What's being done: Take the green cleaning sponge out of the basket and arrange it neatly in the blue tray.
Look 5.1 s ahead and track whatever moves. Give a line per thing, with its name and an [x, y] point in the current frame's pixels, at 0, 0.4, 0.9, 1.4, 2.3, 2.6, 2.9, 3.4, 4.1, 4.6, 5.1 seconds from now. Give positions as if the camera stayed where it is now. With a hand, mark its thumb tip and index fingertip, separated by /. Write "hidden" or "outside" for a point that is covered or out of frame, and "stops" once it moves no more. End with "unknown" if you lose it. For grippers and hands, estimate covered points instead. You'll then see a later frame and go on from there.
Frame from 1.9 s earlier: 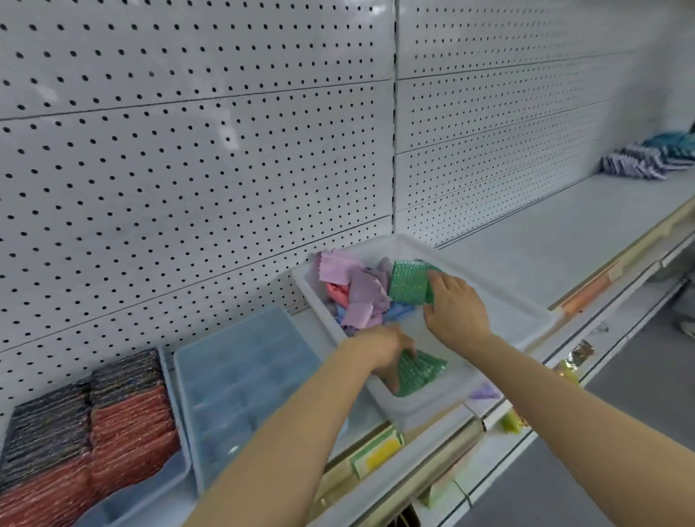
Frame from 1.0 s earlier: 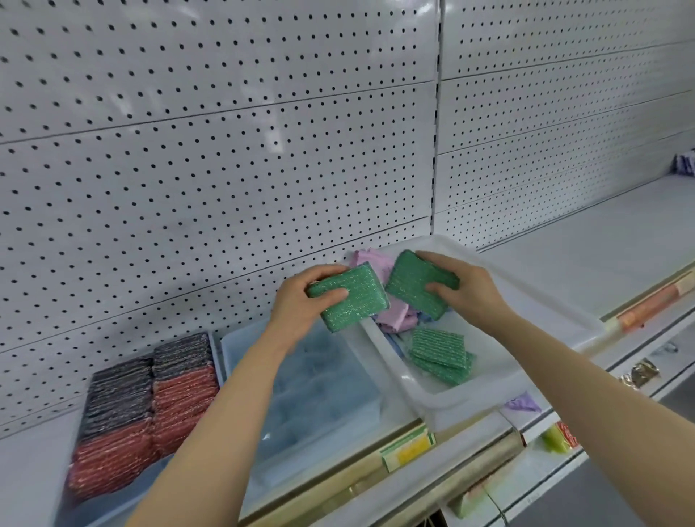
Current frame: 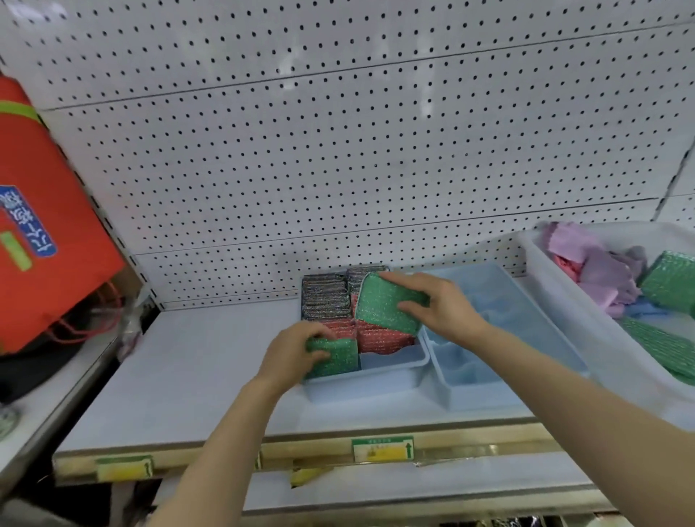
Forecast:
green sponge: [333, 356] [303, 361] hidden hidden hidden hidden hidden hidden hidden hidden hidden
green sponge: [389, 303] [337, 352] [335, 351] [347, 360] hidden hidden hidden hidden hidden hidden hidden
green sponge: [662, 346] [662, 346] [662, 346] [662, 346] [669, 335] [654, 282] [620, 254] [535, 241] [328, 345] [351, 360] [357, 356]
green sponge: [671, 280] [671, 280] [671, 280] [671, 280] [670, 280] [651, 289] [664, 266] [585, 246] [398, 301] [390, 334] [385, 344]
left hand: [332, 354]/[337, 340] [287, 334]/[292, 315] [336, 351]/[329, 324] [340, 345]/[346, 307] [640, 322]/[658, 321] [642, 291]/[673, 254] [609, 255]/[624, 225] [529, 241]/[546, 208] [328, 338]/[343, 314] [330, 356]/[354, 336] [374, 353]/[364, 313]
right hand: [397, 304]/[381, 271] [349, 348]/[323, 319] [335, 359]/[336, 324] [394, 323]/[404, 298] outside [684, 285]/[643, 254] [686, 254]/[673, 237] [603, 234]/[602, 215] [412, 295]/[399, 273] [402, 325]/[385, 307] [406, 339]/[381, 323]

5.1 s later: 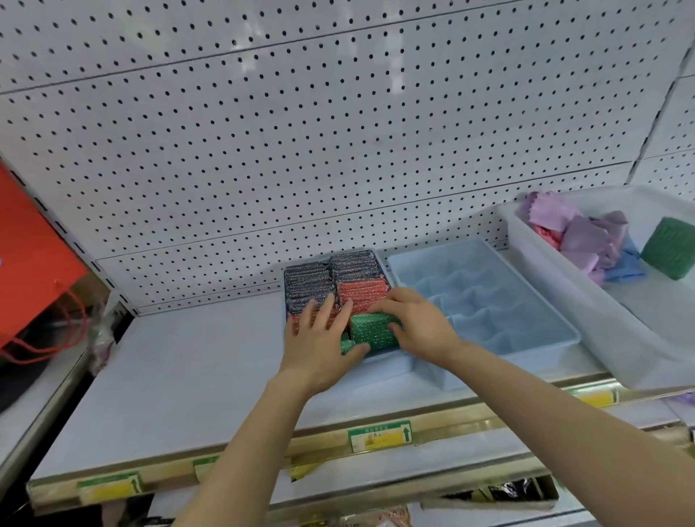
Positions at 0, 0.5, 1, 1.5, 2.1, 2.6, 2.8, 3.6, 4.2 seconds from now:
green sponge: [375, 331] [395, 332] [395, 332] [395, 332] [395, 332] [395, 332] [395, 332] [395, 332] hidden
green sponge: [649, 325] [649, 325] [649, 325] [653, 345] [658, 322] [659, 232] [619, 210] [391, 297] [406, 332]
green sponge: [670, 248] [670, 248] [670, 248] [681, 238] [653, 268] [639, 223] [635, 211] [437, 254] [410, 284]
left hand: [364, 342]/[350, 301] [363, 339]/[332, 304] [462, 284]/[451, 264] [615, 343]/[648, 330] [631, 318]/[636, 313] [651, 253]/[640, 215] [601, 227]/[611, 169] [390, 293]/[386, 261] [398, 334]/[397, 314]
right hand: [396, 324]/[369, 310] [361, 337]/[357, 302] [494, 263]/[494, 238] outside [687, 263]/[657, 240] [684, 219]/[653, 192] [688, 194]/[669, 165] [444, 245]/[428, 209] [418, 280]/[397, 242]

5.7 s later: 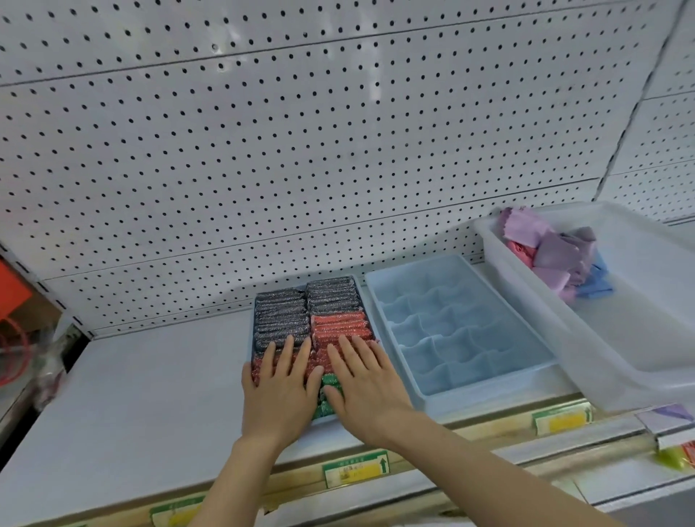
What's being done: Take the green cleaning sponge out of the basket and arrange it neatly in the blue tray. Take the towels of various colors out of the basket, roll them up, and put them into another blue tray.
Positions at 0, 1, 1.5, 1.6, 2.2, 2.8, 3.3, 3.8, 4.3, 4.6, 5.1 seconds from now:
coral pink towel: [520, 252] [520, 252] [527, 248] [537, 230] [539, 187] [474, 201] [430, 233] [413, 244] [401, 257] [392, 261] [392, 286]
left hand: [318, 362]/[307, 335] [518, 241]/[516, 244] [533, 232]/[529, 238] [543, 213]/[544, 210] [524, 175]/[543, 147] [470, 191]/[456, 184] [407, 218]/[414, 191] [421, 256]/[407, 244] [408, 274]/[395, 244] [394, 272]/[386, 261] [404, 285]/[391, 286]
right hand: [322, 379]/[327, 339] [585, 246]/[581, 237] [591, 234]/[579, 223] [589, 222]/[580, 208] [549, 164]/[544, 156] [480, 208]/[475, 204] [446, 239]/[435, 191] [421, 258]/[409, 224] [405, 267]/[402, 257] [400, 272]/[400, 261] [394, 295]/[389, 285]

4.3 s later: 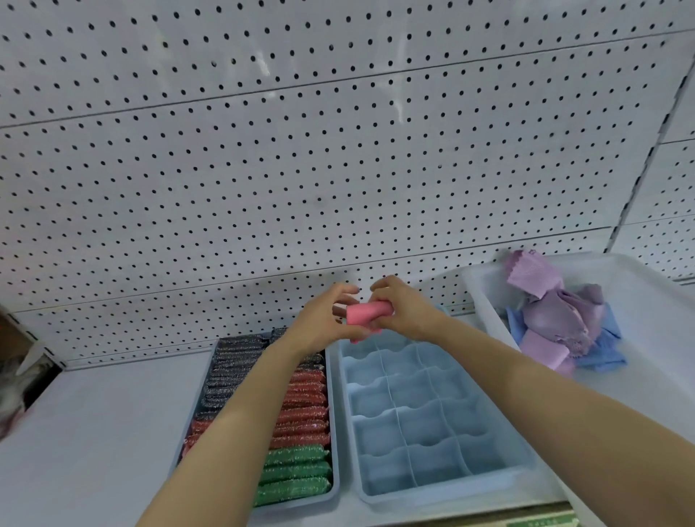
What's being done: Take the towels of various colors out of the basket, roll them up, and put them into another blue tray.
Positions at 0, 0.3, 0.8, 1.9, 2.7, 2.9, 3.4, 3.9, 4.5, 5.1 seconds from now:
coral pink towel: [368, 313] [360, 315] [362, 339] hidden [361, 344] stops
mauve purple towel: [557, 318] [557, 318] [557, 318] [557, 318] [557, 318] [557, 318] [571, 322] [568, 318] [605, 283] [570, 279]
left hand: [370, 336]/[362, 297] [360, 328]/[354, 315] [372, 343]/[360, 341] [396, 339]/[380, 302] [544, 307]/[547, 298] [569, 341]/[545, 318] [548, 324]/[535, 298] [552, 313]/[522, 311] [625, 270]/[624, 234] [548, 234]/[532, 231]
right hand: [372, 324]/[371, 312] [367, 329]/[370, 314] [365, 350]/[361, 337] [415, 312]/[408, 295] [601, 304]/[593, 281] [637, 312]/[632, 294] [647, 323]/[636, 290] [632, 332]/[615, 308] [647, 231]/[595, 257] [560, 250]/[561, 229]

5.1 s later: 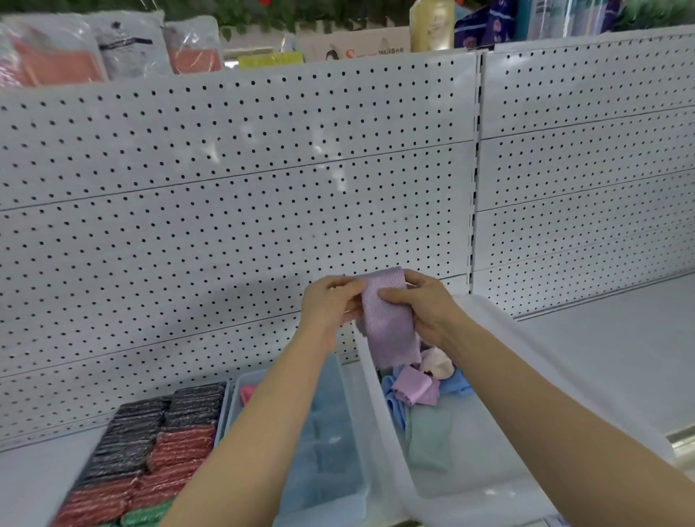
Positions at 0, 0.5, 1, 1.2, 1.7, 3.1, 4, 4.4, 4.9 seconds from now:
mauve purple towel: [388, 316] [316, 308] [292, 313] [288, 317] [285, 323] [268, 345] [280, 380] [283, 383] [290, 385]
left hand: [365, 284]/[358, 282] [318, 287]/[313, 271] [282, 287]/[279, 296] [273, 305]/[278, 308] [271, 325]/[271, 318] [244, 338]/[264, 322] [271, 388]/[276, 374] [282, 384]/[283, 380] [276, 383]/[275, 388]
right hand: [378, 295]/[380, 280] [328, 292]/[351, 260] [286, 306]/[288, 295] [278, 306]/[280, 300] [284, 296]/[282, 304] [280, 347]/[275, 330] [295, 387]/[291, 381] [293, 395]/[291, 388] [302, 380]/[298, 377]

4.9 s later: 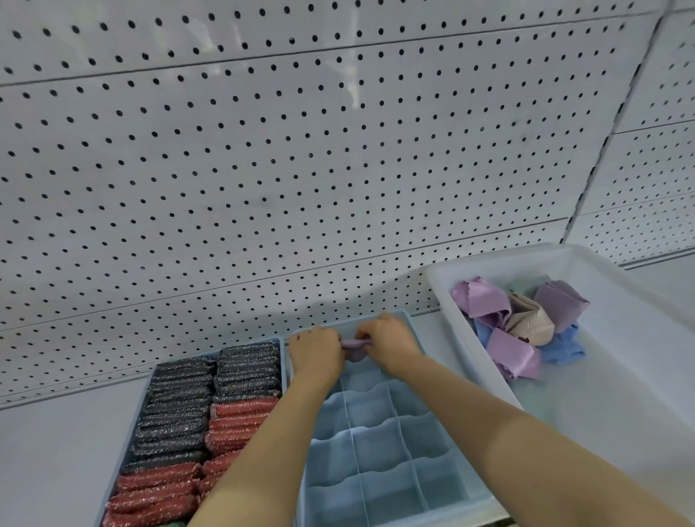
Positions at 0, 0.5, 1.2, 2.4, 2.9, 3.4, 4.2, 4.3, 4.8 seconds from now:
light lilac-pink towel: [514, 353] [514, 353] [526, 365] [425, 276] [380, 302] [323, 370] [327, 380] [329, 378] hidden
left hand: [334, 342]/[332, 346] [360, 321]/[352, 304] [522, 349]/[502, 341] [400, 269]/[406, 251] [382, 318]/[366, 302] [327, 379]/[322, 359] [336, 375]/[311, 368] [331, 377]/[317, 366] [446, 294]/[445, 288]
right hand: [367, 340]/[359, 336] [386, 304]/[382, 294] [573, 315]/[560, 304] [438, 265]/[421, 252] [387, 308]/[384, 288] [334, 371]/[327, 367] [336, 381]/[332, 389] [334, 377]/[327, 379] [499, 294]/[492, 279]

